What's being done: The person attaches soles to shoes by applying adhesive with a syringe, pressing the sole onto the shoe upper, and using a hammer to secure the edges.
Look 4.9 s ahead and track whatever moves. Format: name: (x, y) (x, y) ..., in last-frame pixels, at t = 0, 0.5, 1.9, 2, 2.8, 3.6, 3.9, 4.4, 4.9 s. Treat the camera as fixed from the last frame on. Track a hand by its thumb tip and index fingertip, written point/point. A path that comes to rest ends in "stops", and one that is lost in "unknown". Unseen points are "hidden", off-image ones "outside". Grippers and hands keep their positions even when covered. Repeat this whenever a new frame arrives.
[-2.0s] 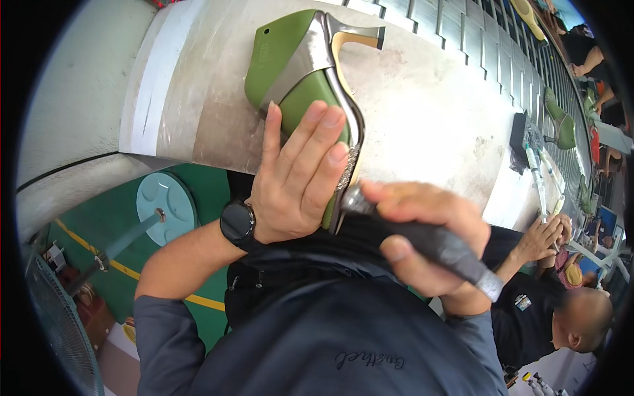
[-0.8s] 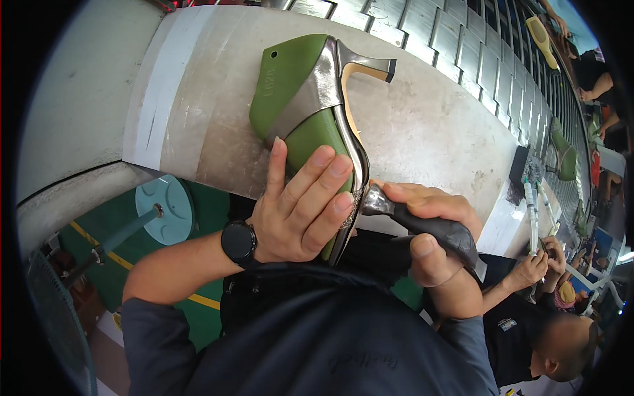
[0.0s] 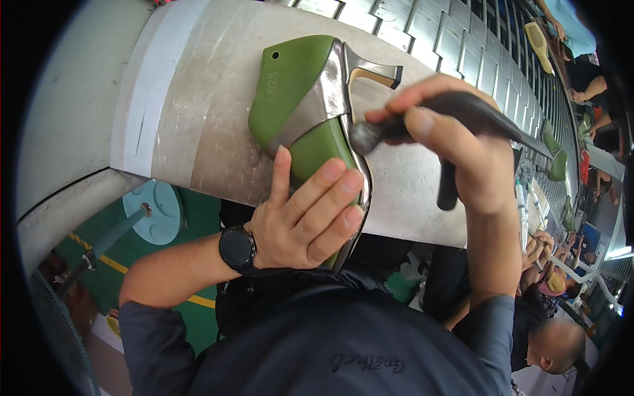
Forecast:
green and silver heeled shoe with sole: (312, 129) (338, 160) (340, 175) (336, 173) (321, 151) (363, 192) (362, 194) (364, 195) hidden
cobbler's hammer: (448, 117) (475, 180) (452, 159) (447, 159) (431, 150) (448, 156) stops
adhesive syringe: (522, 212) (522, 212) (522, 212) (522, 212) (522, 212) (423, 281) (418, 279) (417, 276) (420, 286)
left hand: (347, 219)/(356, 204) (329, 234)/(358, 185) (348, 217)/(356, 138) (342, 219)/(352, 135) (358, 219)/(358, 118) (381, 175)/(377, 124) (382, 177)/(379, 129) (387, 178)/(381, 128) unknown
right hand: (416, 112)/(396, 101) (522, 164)/(467, 148) (451, 113)/(427, 134) (449, 120)/(421, 136) (456, 174)/(469, 153) (385, 334)/(411, 277) (382, 327)/(404, 275) (385, 322)/(400, 275) (390, 330)/(405, 284)

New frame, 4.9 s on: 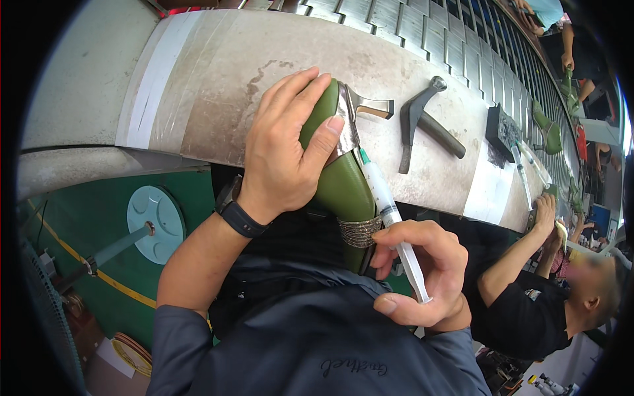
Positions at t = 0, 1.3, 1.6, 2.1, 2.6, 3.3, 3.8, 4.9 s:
green and silver heeled shoe with sole: hidden (334, 165) (336, 167) (342, 166) (273, 147) (131, 36) (121, 63) (121, 63)
cobbler's hammer: (421, 120) (421, 120) (421, 120) (421, 120) (421, 120) (438, 122) (449, 134) (449, 134)
adhesive syringe: (392, 222) (519, 160) stops
tan sole with silver heel: hidden outside outside outside outside outside outside (448, 25)
right hand: (372, 297)/(380, 231) (384, 224)/(409, 165) (346, 215)/(372, 137) (351, 212)/(369, 126) (315, 227)/(325, 160) (440, 114)/(448, 90) (415, 21)/(396, 26) (419, 37)/(418, 35)

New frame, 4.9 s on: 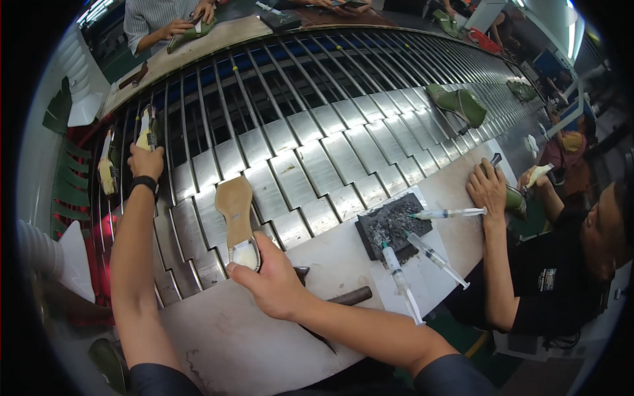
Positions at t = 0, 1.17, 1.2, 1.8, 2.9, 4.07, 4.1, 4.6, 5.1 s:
green and silver shoe upper on last: (148, 129) (197, 383) (196, 385) outside outside hidden hidden outside outside
tan sole with silver heel: (238, 220) (232, 307) (230, 303) (239, 299) outside outside outside outside outside
left hand: (158, 146)/(131, 142) (204, 383)/(167, 375) (203, 383)/(167, 375) outside outside outside outside outside outside
right hand: (231, 263)/(234, 247) (233, 318)/(251, 325) (235, 309)/(251, 320) (253, 311)/(269, 321) outside outside outside outside outside

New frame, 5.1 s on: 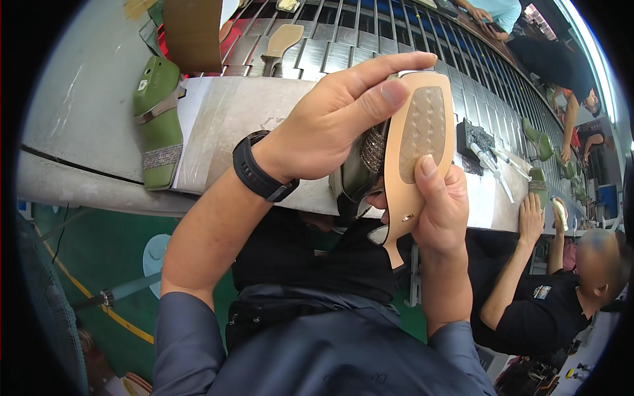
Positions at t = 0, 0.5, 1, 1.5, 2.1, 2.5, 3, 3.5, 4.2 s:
green and silver shoe upper on last: (365, 163) (344, 155) (299, 190) (297, 180) (284, 155) (305, 136) (388, 185) (321, 197) (322, 178)
tan sole with silver heel: (414, 158) (365, 213) (294, 243) (263, 218) (244, 178) (269, 158) (387, 158) (345, 202) (351, 195)
left hand: (403, 83)/(425, 61) (334, 163)/(360, 141) (276, 184)/(238, 174) (267, 159)/(249, 144) (202, 81)/(229, 90) (249, 49)/(273, 64) (280, 87)/(330, 103) (314, 101)/(346, 125) (288, 102)/(342, 118)
right hand: (426, 149)/(387, 152) (375, 230)/(357, 246) (297, 259)/(311, 269) (284, 239)/(311, 251) (278, 203)/(303, 219) (292, 192)/(323, 202) (471, 138)/(454, 123) (360, 211)/(375, 167) (357, 199)/(373, 171)

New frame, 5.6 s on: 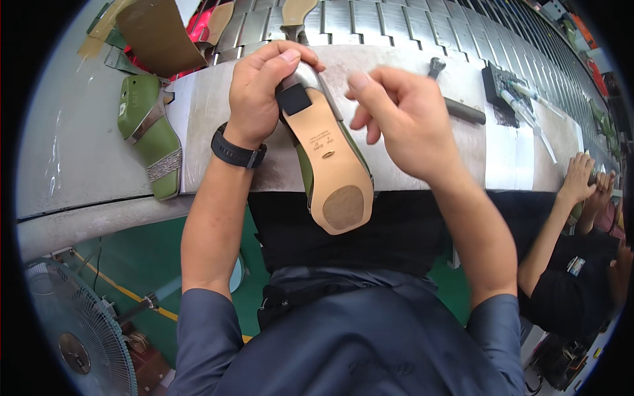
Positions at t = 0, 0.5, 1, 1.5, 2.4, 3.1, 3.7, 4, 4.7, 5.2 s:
green and silver shoe upper on last: (307, 163) (336, 149) (335, 150) (333, 151) (340, 151) (336, 142) (314, 132) (313, 133) (317, 117) (318, 121)
tan sole with silver heel: (330, 158) (366, 150) (367, 149) (369, 148) (372, 152) (375, 146) (316, 160) (316, 162) (326, 151) (330, 147)
left hand: (288, 54)/(313, 58) (335, 36)/(359, 55) (339, 41)/(357, 53) (363, 103)/(355, 56) (365, 79)/(358, 52) (340, 74)/(328, 53) (318, 183)/(293, 131) (324, 187)/(296, 137) (346, 182)/(313, 132) (316, 140)/(306, 128)
right hand: (353, 79)/(353, 95) (344, 73)/(380, 79) (355, 99)/(377, 101) (375, 90)/(352, 96) (353, 106)/(372, 107) (331, 99)/(350, 90) (330, 157)/(324, 108) (328, 156)/(320, 111) (335, 139)/(327, 96) (341, 133)/(332, 91)

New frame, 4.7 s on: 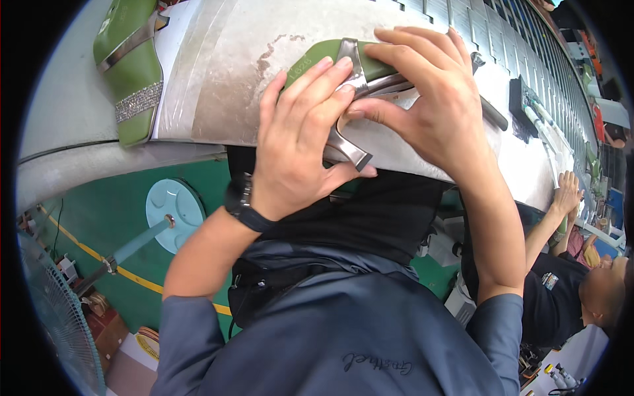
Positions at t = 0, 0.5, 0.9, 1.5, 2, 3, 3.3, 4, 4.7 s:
cobbler's hammer: (489, 107) (489, 107) (489, 107) (489, 107) (483, 106) (474, 104) (539, 119) (508, 91) (509, 93)
green and silver shoe upper on last: (357, 71) (359, 76) (357, 73) (364, 71) (370, 70) (403, 75) (405, 73) (410, 75) (420, 81)
tan sole with silver heel: (357, 114) (364, 110) (365, 106) (368, 105) (372, 105) (427, 89) (428, 83) (427, 74) (438, 71)
left hand: (368, 155)/(353, 86) (350, 98)/(338, 81) (347, 106)/(337, 90) (340, 110)/(332, 94) (340, 113)/(333, 93) (411, 106)/(432, 32) (409, 107)/(430, 33) (393, 118)/(428, 32) (400, 116)/(432, 31)
right hand: (369, 103)/(377, 51) (379, 97)/(390, 47) (377, 104)/(381, 48) (397, 95)/(398, 44) (400, 92)/(402, 45) (466, 110)/(467, 83) (509, 103)/(487, 83) (486, 90)/(466, 77) (487, 94)/(472, 76)

